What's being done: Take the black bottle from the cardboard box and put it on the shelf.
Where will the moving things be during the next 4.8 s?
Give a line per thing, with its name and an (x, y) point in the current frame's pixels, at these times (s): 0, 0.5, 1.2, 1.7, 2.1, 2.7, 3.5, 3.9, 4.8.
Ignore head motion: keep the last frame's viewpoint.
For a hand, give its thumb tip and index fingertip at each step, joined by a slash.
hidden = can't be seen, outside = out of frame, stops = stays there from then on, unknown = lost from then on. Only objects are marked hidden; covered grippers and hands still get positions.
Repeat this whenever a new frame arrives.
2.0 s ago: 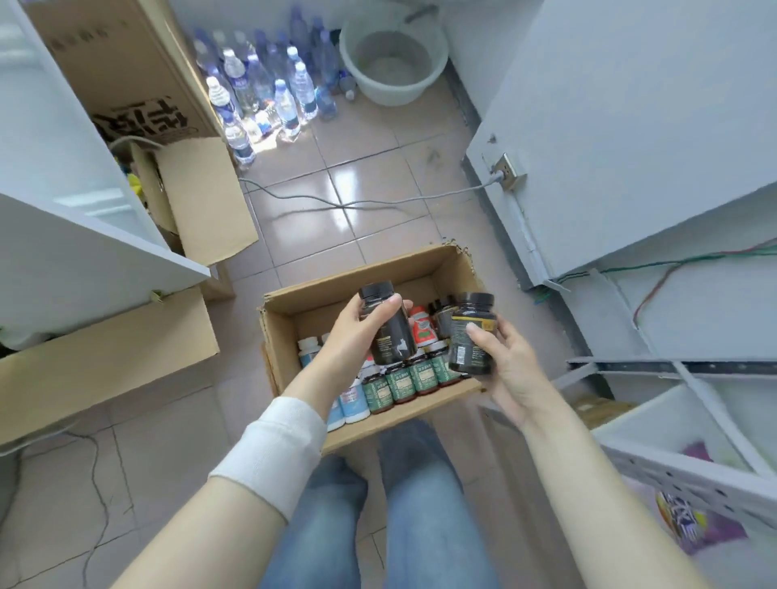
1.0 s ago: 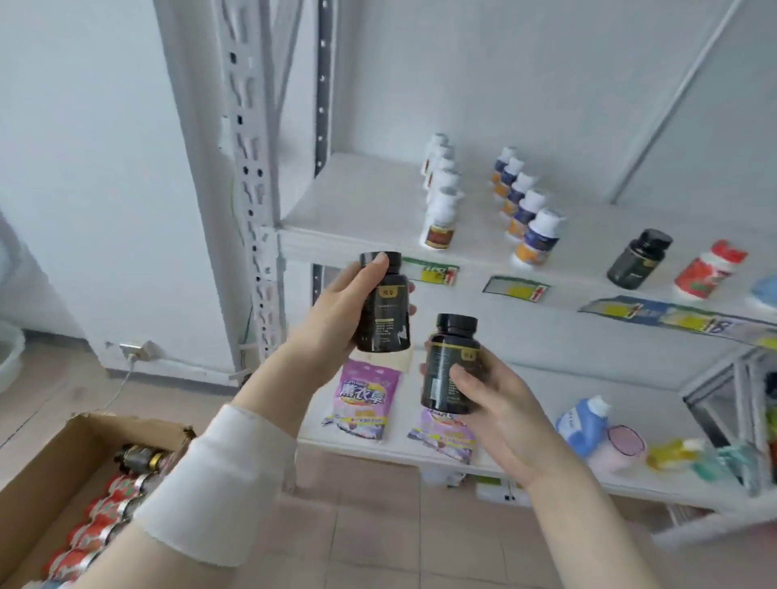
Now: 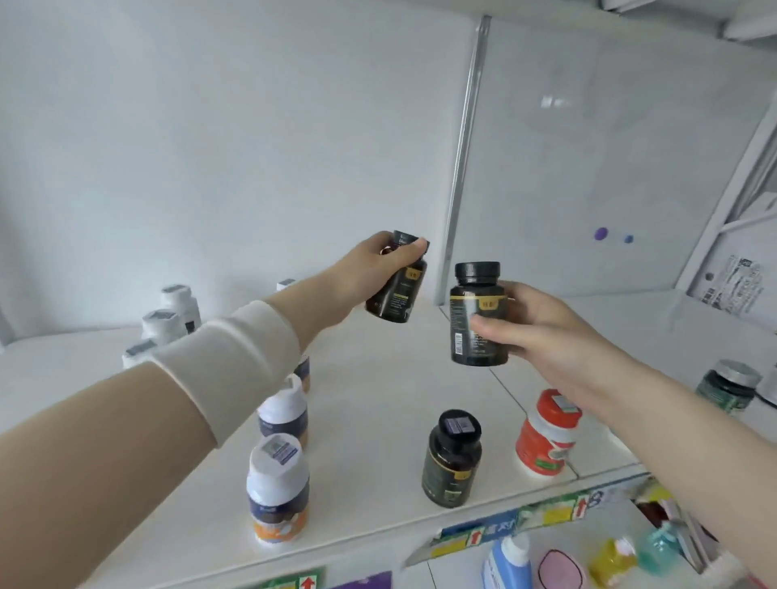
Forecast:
black bottle with gold label: (397, 278) (392, 298) (382, 295) stops
black bottle with gold label: (478, 313) (419, 329) (398, 318) stops
left hand: (424, 239)/(418, 248) (406, 282)/(392, 278) (388, 291)/(382, 285) (383, 286)/(367, 271) (321, 288)/(319, 253) unknown
right hand: (469, 322)/(462, 289) (406, 343)/(416, 310) (391, 332)/(396, 301) (395, 303)/(415, 274) (380, 314)/(386, 279) outside unknown

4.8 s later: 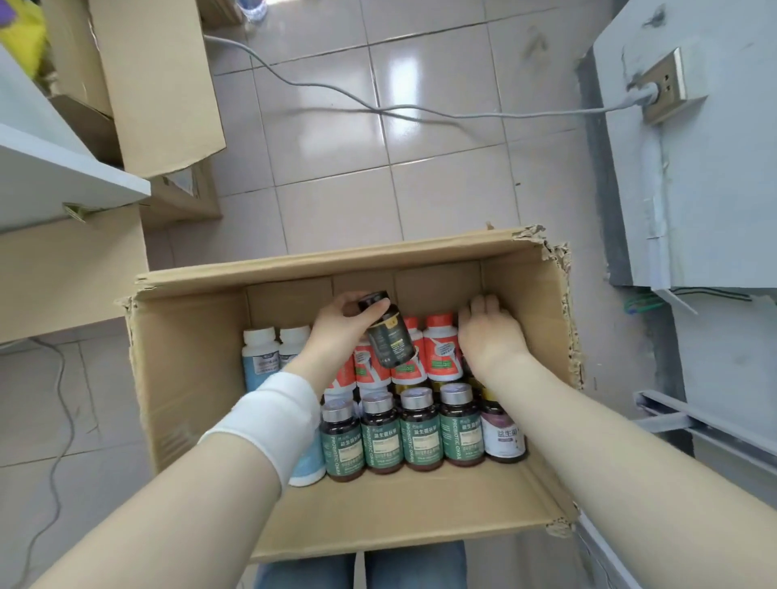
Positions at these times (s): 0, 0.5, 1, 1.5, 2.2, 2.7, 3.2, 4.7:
black bottle with gold label: (387, 329) (360, 354) outside hidden hidden hidden hidden hidden
black bottle with gold label: hidden (468, 346) outside hidden hidden hidden hidden hidden
left hand: (387, 300)/(374, 295) (366, 307)/(362, 301) (273, 507)/(281, 512) unknown
right hand: (470, 329)/(468, 307) (466, 351)/(451, 297) unknown

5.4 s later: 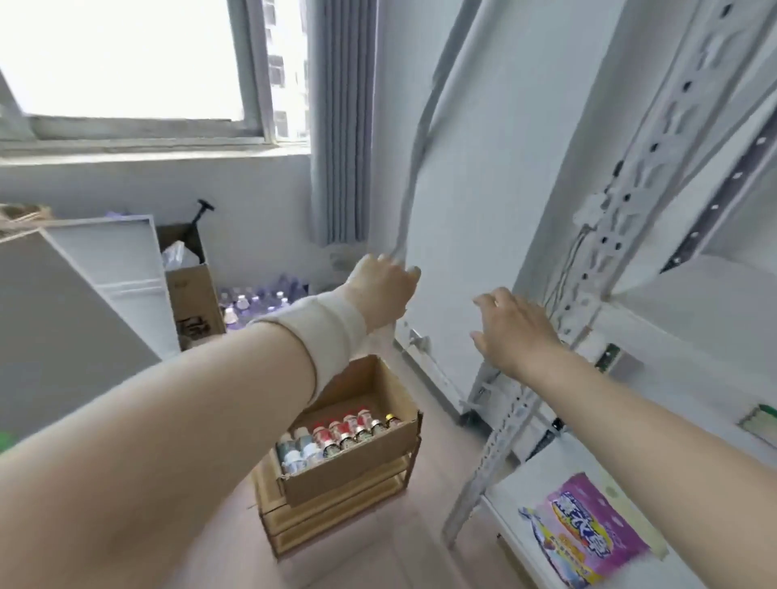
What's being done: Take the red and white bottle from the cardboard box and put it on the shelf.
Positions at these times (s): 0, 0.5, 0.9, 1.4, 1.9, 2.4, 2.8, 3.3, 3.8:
red and white bottle: (352, 426) (352, 426) (352, 426) (353, 425) (344, 405) (333, 341) (387, 340) outside hidden
red and white bottle: (365, 420) (365, 420) (365, 420) (368, 422) (369, 405) (377, 368) (426, 389) outside hidden
left hand: (400, 292)/(407, 270) (310, 369)/(310, 360) (335, 408)/(327, 409) (354, 413)/(345, 416) (341, 400)/(335, 397) (335, 332)/(333, 330) (396, 319)/(403, 326) outside unknown
right hand: (473, 322)/(478, 293) (364, 375)/(366, 363) (367, 406)/(371, 401) (362, 424)/(372, 424) (361, 409)/(372, 406) (365, 371)/(381, 367) (400, 372)/(423, 392) outside unknown

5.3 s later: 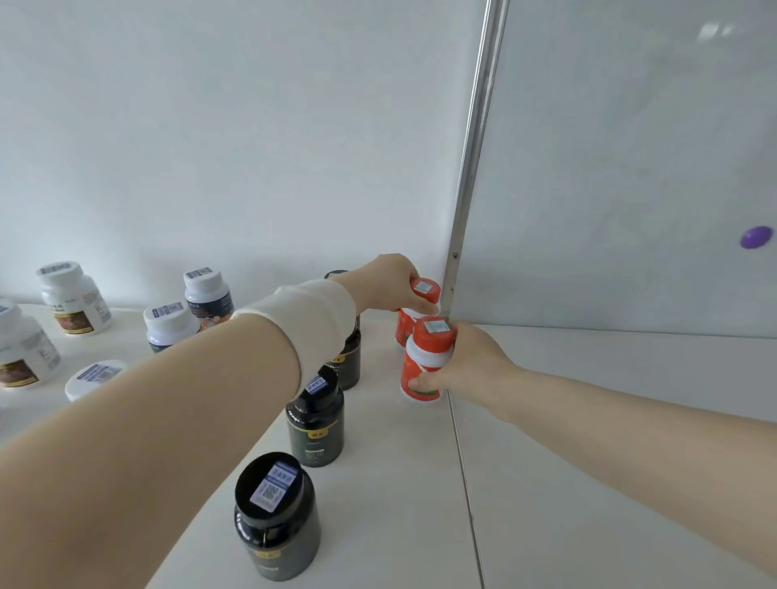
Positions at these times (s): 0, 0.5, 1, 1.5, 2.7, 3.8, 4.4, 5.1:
red and white bottle: (427, 358) (421, 359) (423, 342) stops
left hand: (437, 308)/(414, 298) (438, 306)/(421, 275) (351, 301)/(359, 253) unknown
right hand: (400, 386)/(423, 332) (392, 391)/(414, 342) (446, 392)/(480, 304) unknown

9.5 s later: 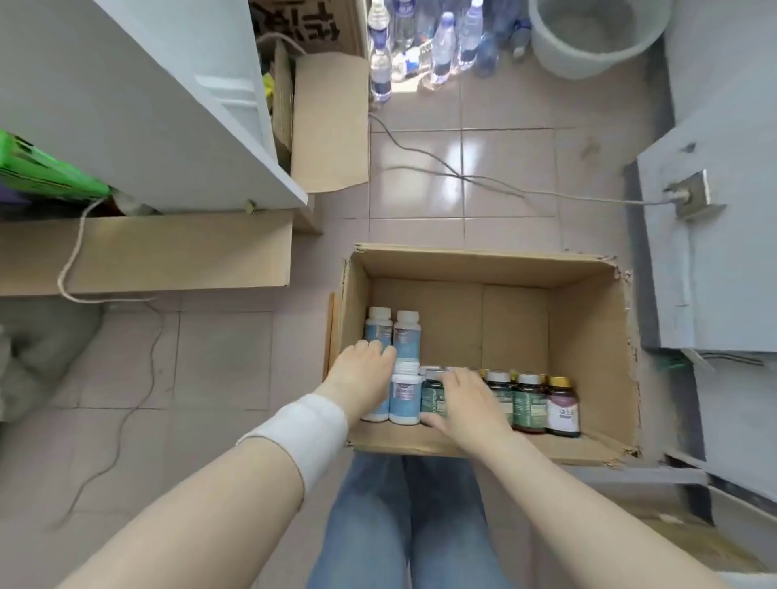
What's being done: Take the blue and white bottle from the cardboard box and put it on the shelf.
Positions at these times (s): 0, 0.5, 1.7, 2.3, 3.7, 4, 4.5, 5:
blue and white bottle: (378, 407) (372, 397) outside hidden hidden hidden hidden hidden
blue and white bottle: (406, 393) (404, 394) outside hidden hidden hidden hidden hidden
right hand: (417, 408)/(438, 369) (394, 394)/(406, 356) outside unknown

